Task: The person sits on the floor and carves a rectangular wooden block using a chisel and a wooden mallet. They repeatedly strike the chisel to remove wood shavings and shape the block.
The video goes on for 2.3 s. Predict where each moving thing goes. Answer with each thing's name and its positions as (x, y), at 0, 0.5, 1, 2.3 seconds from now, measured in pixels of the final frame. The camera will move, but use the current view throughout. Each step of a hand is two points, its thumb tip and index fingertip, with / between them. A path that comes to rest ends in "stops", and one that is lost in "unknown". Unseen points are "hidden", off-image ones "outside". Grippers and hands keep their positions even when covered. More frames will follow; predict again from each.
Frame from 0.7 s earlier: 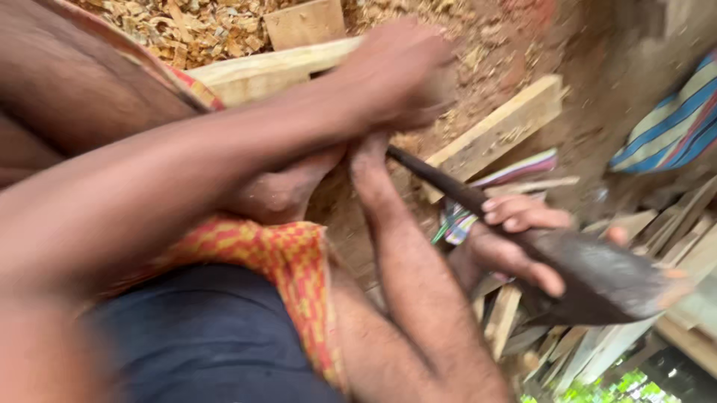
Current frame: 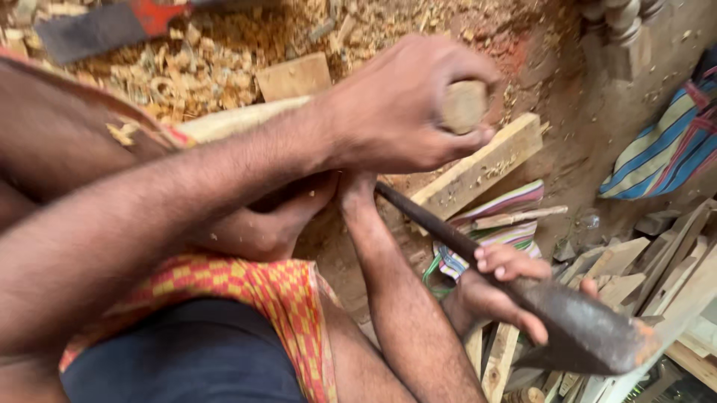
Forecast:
wooden-handled chisel: (462, 106) (428, 169) (420, 144) (429, 94)
dark wooden mallet: (549, 305) (564, 321) (503, 202) (552, 307)
left hand: (474, 136)/(458, 105) (446, 197)/(437, 161) (425, 161)/(430, 147) (484, 145)/(447, 118)
right hand: (537, 341)/(516, 271) (544, 351)/(544, 279) (448, 201)/(452, 203) (508, 274)/(540, 261)

